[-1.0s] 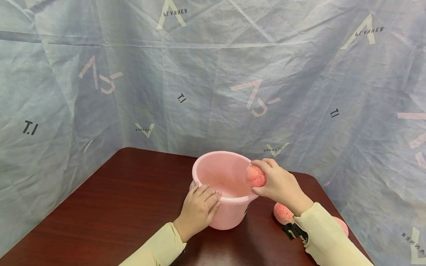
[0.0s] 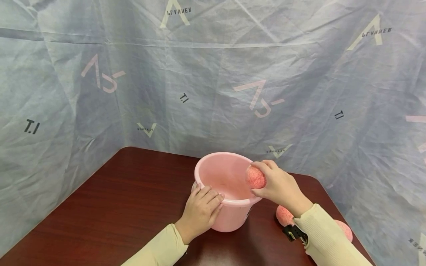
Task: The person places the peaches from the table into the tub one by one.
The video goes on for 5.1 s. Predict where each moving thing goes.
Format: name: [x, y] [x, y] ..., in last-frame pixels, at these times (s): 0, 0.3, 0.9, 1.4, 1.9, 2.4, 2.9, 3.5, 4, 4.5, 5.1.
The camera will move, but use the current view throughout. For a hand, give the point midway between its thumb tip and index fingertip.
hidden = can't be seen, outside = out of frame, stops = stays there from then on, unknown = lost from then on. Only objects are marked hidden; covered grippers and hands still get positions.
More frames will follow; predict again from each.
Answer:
pink speckled peach: [256, 177] [256, 177] [252, 178] [252, 177] [250, 177] [246, 175] [243, 175] [243, 177] [237, 189] [234, 199] [234, 199]
right hand: [253, 178] [253, 177] [249, 178] [250, 177] [248, 177] [245, 176] [242, 176] stops

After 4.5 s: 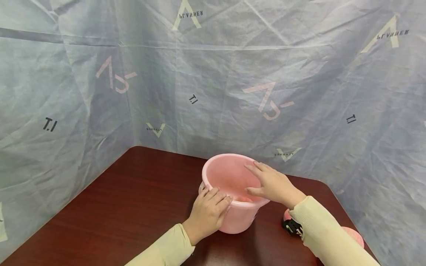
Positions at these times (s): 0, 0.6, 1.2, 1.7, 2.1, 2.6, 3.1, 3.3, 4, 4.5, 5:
left hand: [232, 202] [231, 202] [232, 202] [232, 202] [232, 202] [233, 203] [226, 202] [225, 200] [223, 204] stops
right hand: [247, 178] [250, 180] [258, 179] [263, 179] [267, 181] [275, 183] [285, 189] [287, 195] [301, 215] [313, 226] [319, 233]

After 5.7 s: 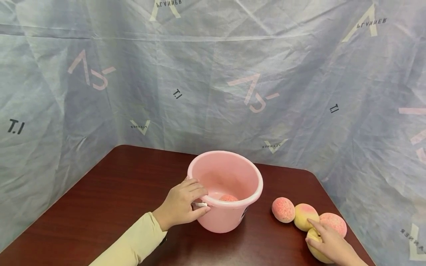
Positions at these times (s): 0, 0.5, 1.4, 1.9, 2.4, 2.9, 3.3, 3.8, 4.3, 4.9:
yellow peach: [322, 246] [321, 244] [322, 247] [323, 248] [321, 246] [319, 238] [318, 235] [317, 232] [314, 228] [311, 222]
right hand: [307, 230] [305, 234] [309, 238] [311, 239] [310, 237] [309, 231] [310, 229] [308, 226] [307, 221] [305, 217]

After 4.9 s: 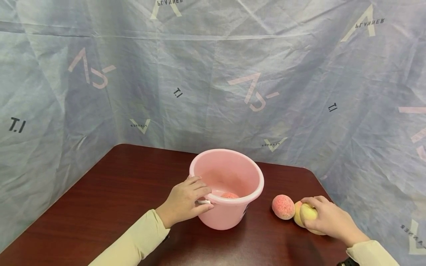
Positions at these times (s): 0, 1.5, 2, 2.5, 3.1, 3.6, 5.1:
yellow peach: [313, 218] [304, 211] [300, 208] [298, 206] [299, 204] [296, 200] [285, 193]
right hand: [305, 213] [294, 210] [292, 207] [291, 206] [292, 204] [290, 201] [279, 194]

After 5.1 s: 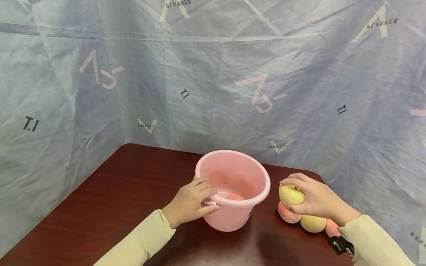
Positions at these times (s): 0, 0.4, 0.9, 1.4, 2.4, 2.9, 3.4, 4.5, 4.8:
yellow peach: [292, 196] [288, 194] [286, 191] [282, 189] [269, 180] [262, 177] [257, 175] [220, 188] [220, 188]
right hand: [286, 197] [281, 195] [279, 193] [275, 190] [263, 181] [256, 179] [252, 177] [248, 173] [250, 174]

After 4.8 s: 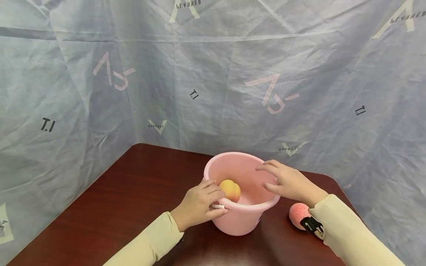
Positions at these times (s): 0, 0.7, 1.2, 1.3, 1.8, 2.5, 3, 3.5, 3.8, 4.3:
right hand: [261, 178] [269, 179] [281, 183] [282, 184] [289, 190] [293, 200] [290, 204] [295, 210] [296, 212] [293, 214]

